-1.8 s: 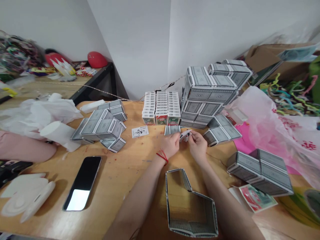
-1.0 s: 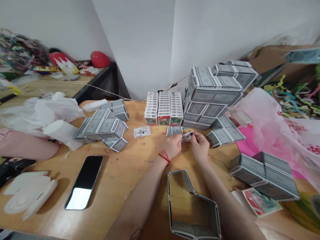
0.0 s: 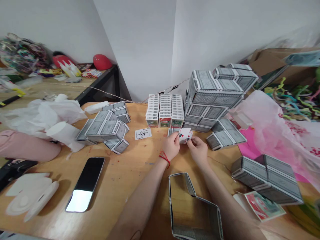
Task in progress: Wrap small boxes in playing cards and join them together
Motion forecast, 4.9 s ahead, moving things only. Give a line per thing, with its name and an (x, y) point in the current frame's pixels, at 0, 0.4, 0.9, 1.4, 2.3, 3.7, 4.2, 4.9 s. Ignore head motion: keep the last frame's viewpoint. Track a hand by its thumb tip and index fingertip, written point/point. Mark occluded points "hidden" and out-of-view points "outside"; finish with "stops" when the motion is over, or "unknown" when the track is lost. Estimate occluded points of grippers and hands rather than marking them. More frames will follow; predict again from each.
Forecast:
left hand: (178, 137)/(180, 139) (182, 139)/(182, 144) (179, 136)/(178, 142) (185, 141)/(182, 147) (182, 139)/(182, 138) (182, 141)/(184, 140) (183, 141)/(185, 141) (181, 136)/(180, 141)

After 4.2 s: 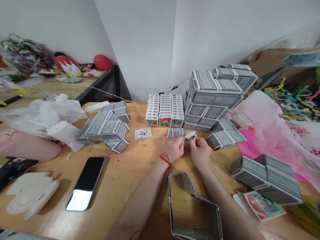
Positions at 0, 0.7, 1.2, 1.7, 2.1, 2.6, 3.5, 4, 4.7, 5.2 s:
folded ace of diamonds playing card: (190, 137) (184, 136) (185, 138) (178, 140) (177, 139) (181, 140) (185, 140) stops
left hand: (183, 141)/(185, 141) (180, 136)/(180, 141) (183, 137)/(179, 145) (186, 137)/(185, 136) (183, 136)/(183, 135) (182, 135)/(182, 135) (179, 139)/(184, 138) (183, 140)/(185, 139) (185, 139)/(180, 142) (183, 138)/(181, 139)
right hand: (193, 138)/(191, 141) (192, 137)/(186, 137) (191, 138)/(187, 141) (183, 142)/(183, 148) (181, 143)/(180, 149) (188, 140)/(185, 138) (192, 142)/(186, 139) (190, 140)/(189, 139) (190, 145)/(185, 138) (189, 140)/(185, 138)

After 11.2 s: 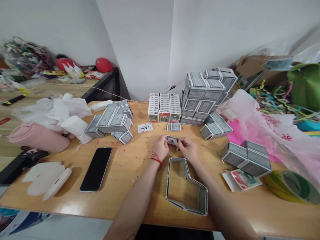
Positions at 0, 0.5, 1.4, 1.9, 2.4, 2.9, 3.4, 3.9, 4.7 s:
left hand: (165, 140)/(170, 136) (169, 137)/(167, 133) (171, 140)/(171, 135) (170, 139)/(171, 132) (169, 139)/(170, 130) (178, 147)/(171, 130) (177, 147)/(172, 131) (172, 140)/(173, 136) (172, 138)/(171, 131)
right hand: (178, 141)/(177, 142) (180, 138)/(179, 140) (180, 138)/(180, 136) (180, 139)/(178, 134) (179, 139)/(178, 132) stops

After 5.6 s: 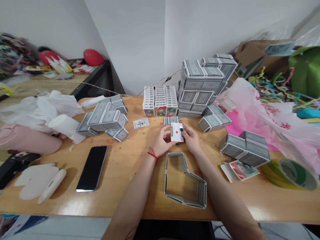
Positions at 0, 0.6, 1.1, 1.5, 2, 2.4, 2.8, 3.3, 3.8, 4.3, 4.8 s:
folded ace of diamonds playing card: (177, 132) (176, 132) (173, 135) (174, 136) (175, 137) (176, 139) (175, 137) (172, 138) stops
left hand: (177, 143)/(171, 126) (176, 142)/(169, 126) (168, 132)/(168, 130) (169, 132)/(169, 130) (169, 132)/(171, 131) (169, 134)/(172, 134) (168, 129)/(173, 130) (166, 129)/(169, 132) (167, 130)/(170, 130) (170, 130)/(172, 133) (171, 130)/(171, 135)
right hand: (182, 130)/(181, 122) (181, 131)/(180, 122) (178, 132)/(174, 128) (178, 132)/(176, 132) (179, 134)/(176, 132) (178, 134)/(176, 133) (181, 133)/(179, 133) (176, 133)/(176, 133) (177, 137)/(173, 134) (174, 134)/(171, 135) (173, 135)/(170, 136)

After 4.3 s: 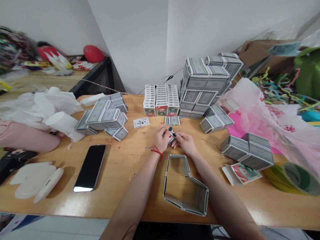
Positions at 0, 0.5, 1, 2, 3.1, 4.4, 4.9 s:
folded ace of diamonds playing card: (172, 137) (171, 138) (171, 138) (174, 141) (173, 133) stops
left hand: (171, 130)/(173, 133) (172, 130)/(171, 135) (170, 129)/(171, 134) (173, 132)/(173, 137) (168, 129)/(170, 129) (169, 136)/(174, 130) (169, 136)/(173, 130)
right hand: (175, 135)/(171, 136) (175, 135)/(171, 137) (175, 135)/(173, 138) (176, 137)/(172, 136) (177, 133)/(176, 132) stops

